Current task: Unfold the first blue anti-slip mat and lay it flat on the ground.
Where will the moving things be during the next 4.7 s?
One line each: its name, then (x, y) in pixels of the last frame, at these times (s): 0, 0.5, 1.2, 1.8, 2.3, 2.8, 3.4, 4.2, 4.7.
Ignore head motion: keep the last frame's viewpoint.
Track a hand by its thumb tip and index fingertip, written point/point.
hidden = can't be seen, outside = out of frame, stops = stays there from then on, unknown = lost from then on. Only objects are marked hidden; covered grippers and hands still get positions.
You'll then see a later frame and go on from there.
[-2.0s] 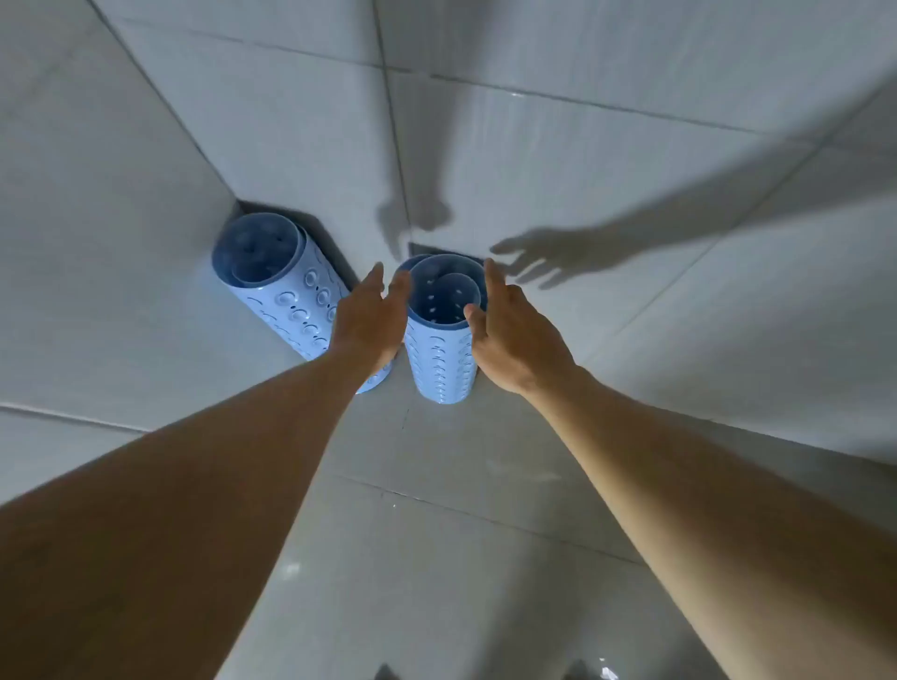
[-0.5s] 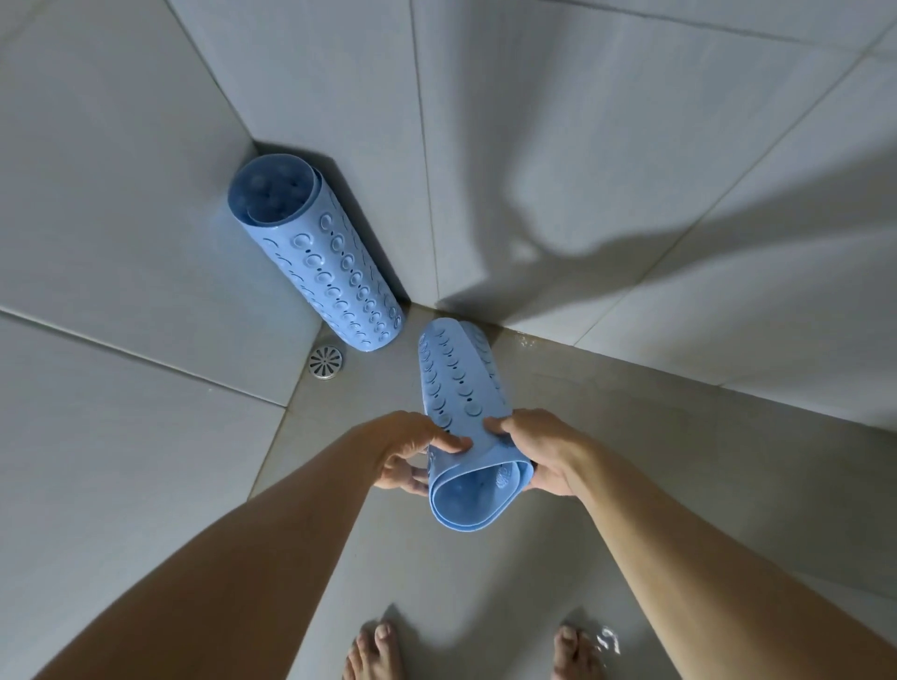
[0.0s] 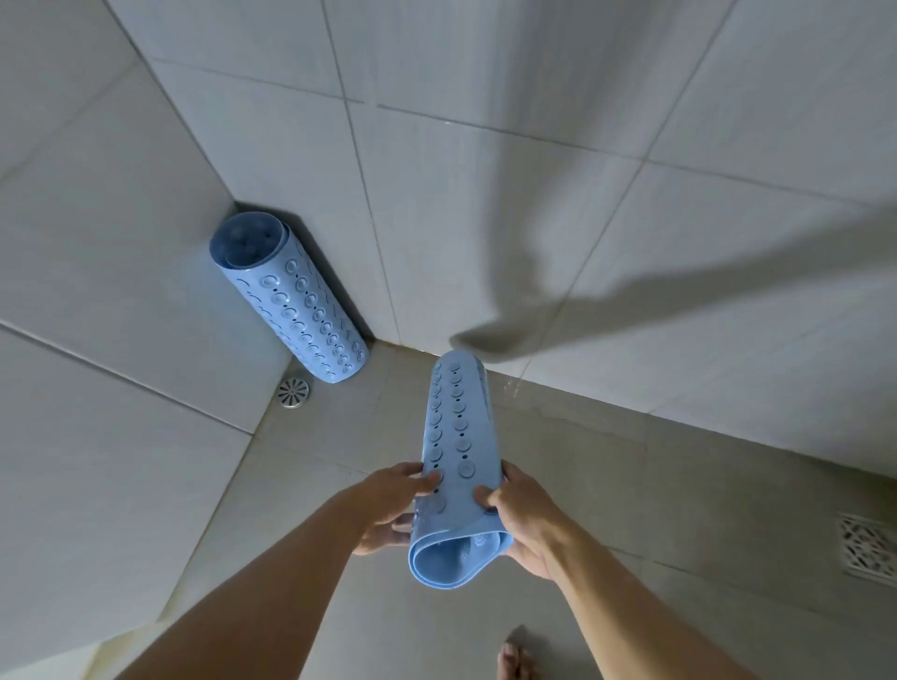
blue anti-slip bath mat: (458, 463) (540, 534) (534, 537) (531, 544) (533, 531) (532, 532) (520, 526) (533, 525) (543, 530)
left hand: (447, 491)/(441, 476) (531, 600)/(515, 545) (517, 600)/(521, 539) (535, 586)/(514, 554) (507, 578)/(502, 526) (509, 563)/(494, 517) (495, 566)/(491, 526) (513, 559)/(502, 521) (551, 584)/(523, 531)
right hand: (480, 500)/(463, 470) (568, 611)/(559, 565) (553, 626)/(572, 567) (545, 622)/(554, 577) (562, 606)/(570, 573) (524, 594)/(566, 551) (548, 592)/(560, 551) (576, 588)/(609, 552) (600, 594)/(633, 556)

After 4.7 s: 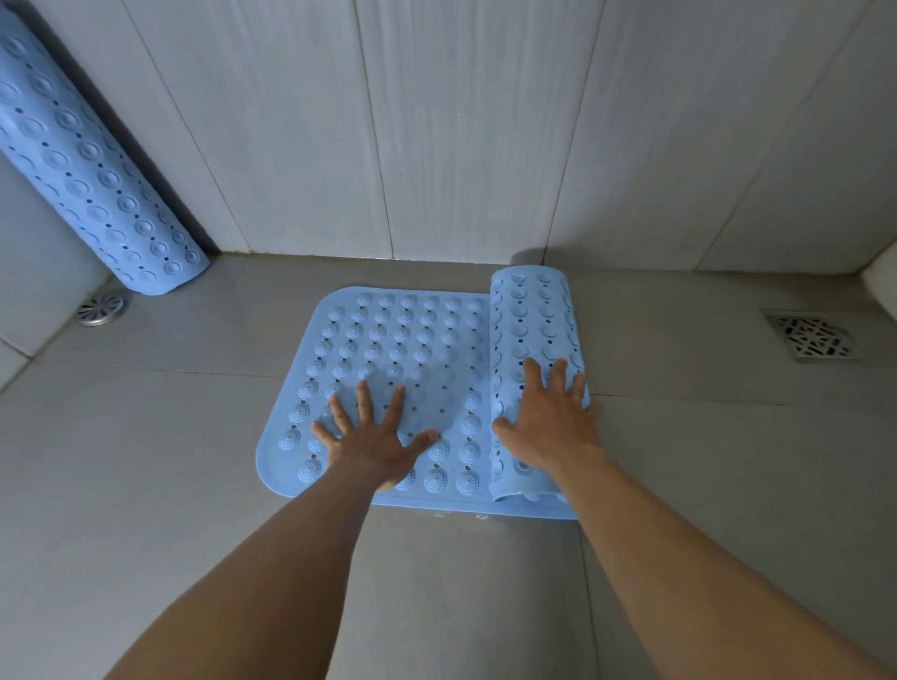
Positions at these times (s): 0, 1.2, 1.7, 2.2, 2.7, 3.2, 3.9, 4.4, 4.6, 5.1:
blue anti-slip bath mat: (432, 394) (468, 396) (496, 397) (516, 408) (501, 405) (520, 398) stops
left hand: (437, 429)/(397, 384) (584, 432)/(554, 390) (645, 440)/(618, 396) (663, 458)/(635, 406) (650, 450)/(626, 402) (463, 358)/(456, 336) (403, 327)/(394, 299) (407, 326)/(387, 297) (407, 326)/(387, 296) (434, 327)/(423, 294)
right hand: (498, 416)/(530, 361) (652, 435)/(691, 377) (697, 451)/(714, 415) (699, 459)/(721, 425) (698, 461)/(720, 427) (567, 381)/(584, 352) (443, 325)/(464, 301) (419, 321)/(431, 296) (421, 319)/(431, 294) (501, 325)/(501, 296)

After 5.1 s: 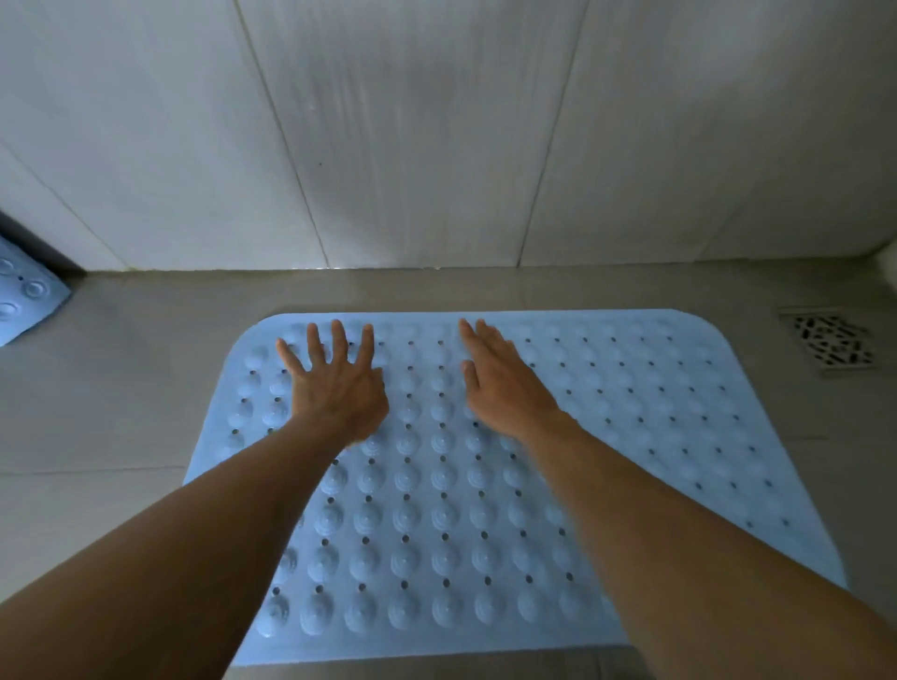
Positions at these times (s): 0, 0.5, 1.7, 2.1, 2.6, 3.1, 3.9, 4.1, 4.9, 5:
left hand: (382, 366)/(365, 320) (587, 368)/(559, 324) (536, 375)/(519, 331) (315, 501)/(284, 441) (312, 512)/(284, 448) (315, 511)/(284, 447) (619, 500)/(579, 434) (624, 496)/(572, 431) (620, 495)/(572, 433) (611, 505)/(570, 438)
right hand: (468, 360)/(466, 317) (606, 370)/(631, 322) (560, 384)/(588, 337) (370, 518)/(394, 448) (350, 529)/(369, 461) (352, 527)/(372, 460) (655, 520)/(669, 449) (656, 519)/(665, 448) (654, 513)/(659, 449) (649, 508)/(656, 447)

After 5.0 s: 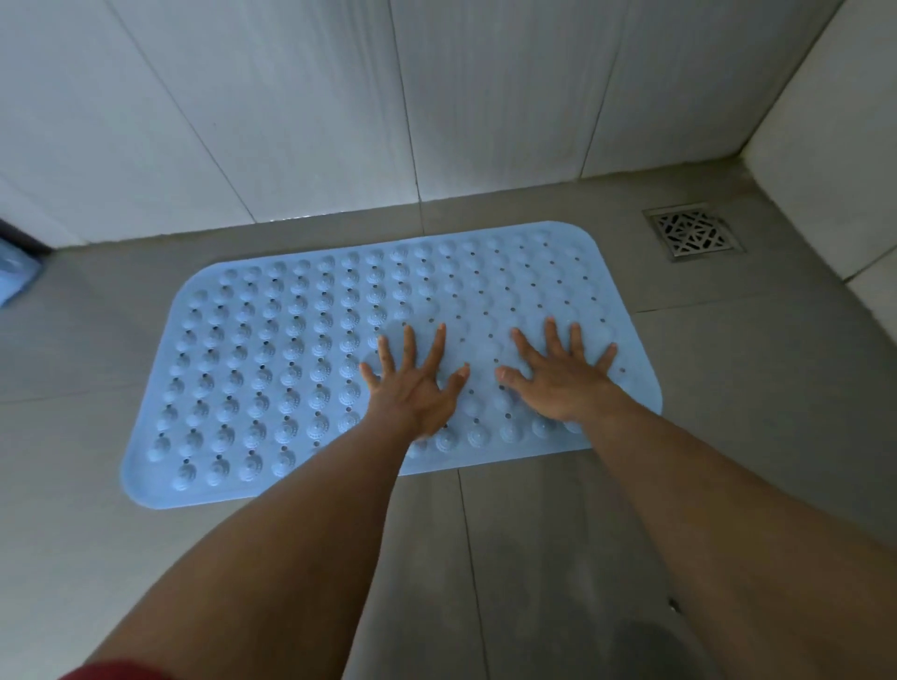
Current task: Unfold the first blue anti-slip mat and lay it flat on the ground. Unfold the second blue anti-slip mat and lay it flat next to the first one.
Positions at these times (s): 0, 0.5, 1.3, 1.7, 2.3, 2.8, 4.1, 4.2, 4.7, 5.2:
blue anti-slip bath mat: (14, 272) (14, 272) (14, 272) (14, 272) outside outside outside outside outside outside
left hand: (467, 366)/(441, 324) (225, 325)/(204, 277) outside outside outside outside outside outside outside outside
right hand: (500, 367)/(517, 326) (307, 328)/(326, 273) outside outside outside outside outside outside outside outside

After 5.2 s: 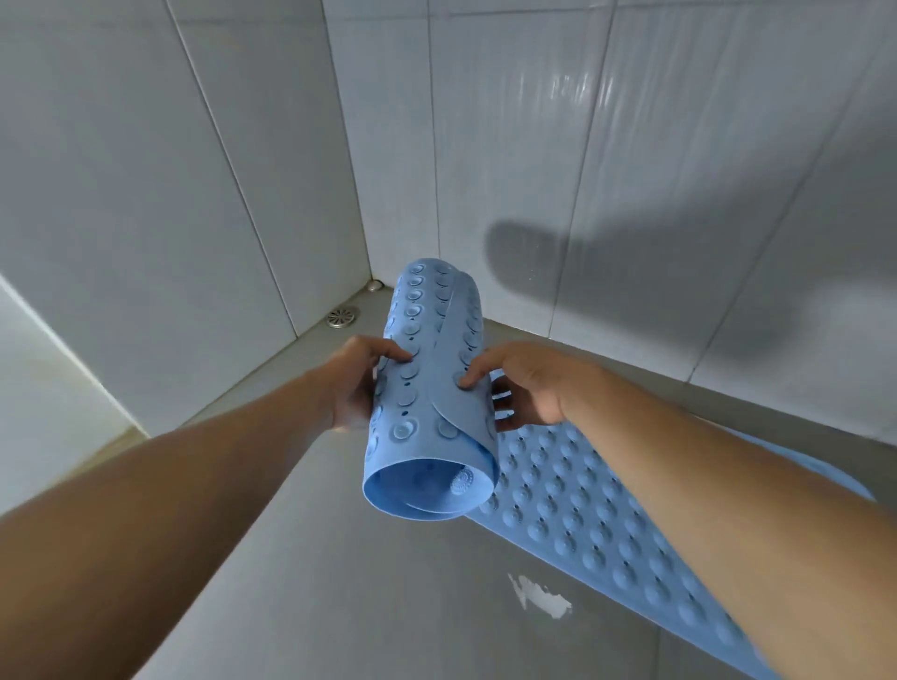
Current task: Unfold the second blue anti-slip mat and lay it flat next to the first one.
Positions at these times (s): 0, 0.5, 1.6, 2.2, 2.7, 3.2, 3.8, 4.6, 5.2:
blue anti-slip bath mat: (432, 386) (483, 501) outside outside outside outside outside outside outside
left hand: (412, 368)/(425, 362) (462, 500)/(455, 465) outside outside outside/(458, 653) outside/(495, 678) outside outside/(491, 653) outside/(485, 644)
right hand: (463, 392)/(458, 380) (518, 456)/(513, 461) outside outside outside outside outside outside outside

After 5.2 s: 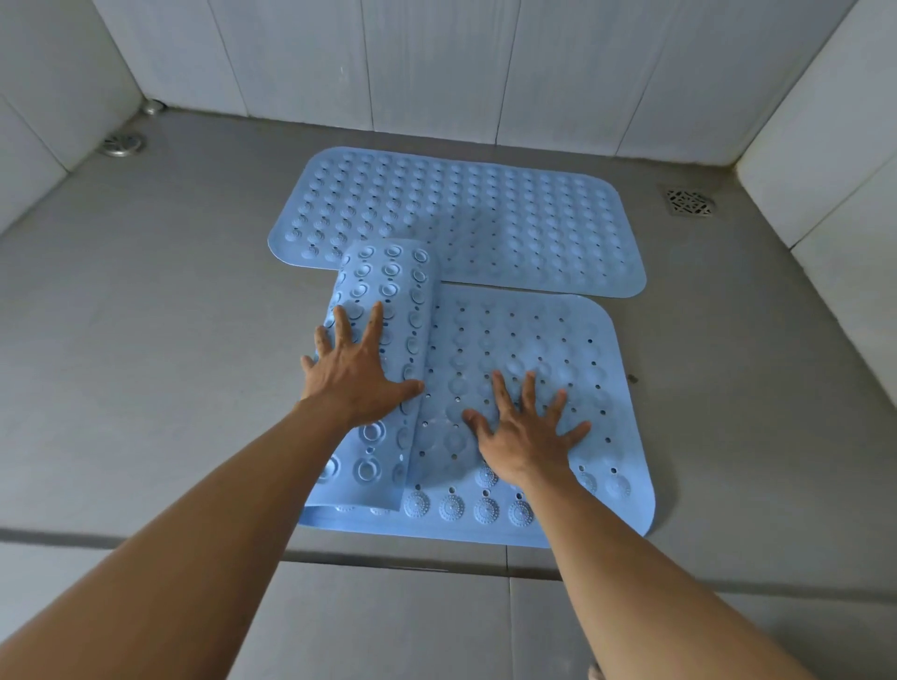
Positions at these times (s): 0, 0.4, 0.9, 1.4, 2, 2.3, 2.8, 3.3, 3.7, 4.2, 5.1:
blue anti-slip bath mat: (474, 397) (464, 398) (490, 400) (464, 400) (485, 399) (478, 401) (454, 397) (431, 389) (443, 390) (449, 391) (457, 399)
left hand: (424, 383)/(377, 301) (360, 379)/(360, 329) (398, 393)/(379, 329) (343, 384)/(336, 334) (350, 380)/(345, 332) (294, 378)/(309, 360) (296, 378)/(268, 345) (297, 386)/(273, 351) (304, 386)/(279, 351) (306, 383)/(280, 347) (328, 306)/(317, 289)
right hand: (468, 404)/(501, 369) (427, 401)/(462, 362) (461, 404)/(501, 364) (462, 403)/(505, 365) (478, 395)/(518, 359) (455, 390)/(489, 355) (471, 391)/(508, 356) (508, 394)/(560, 362) (514, 395)/(564, 363) (513, 394)/(563, 360) (383, 311)/(411, 283)

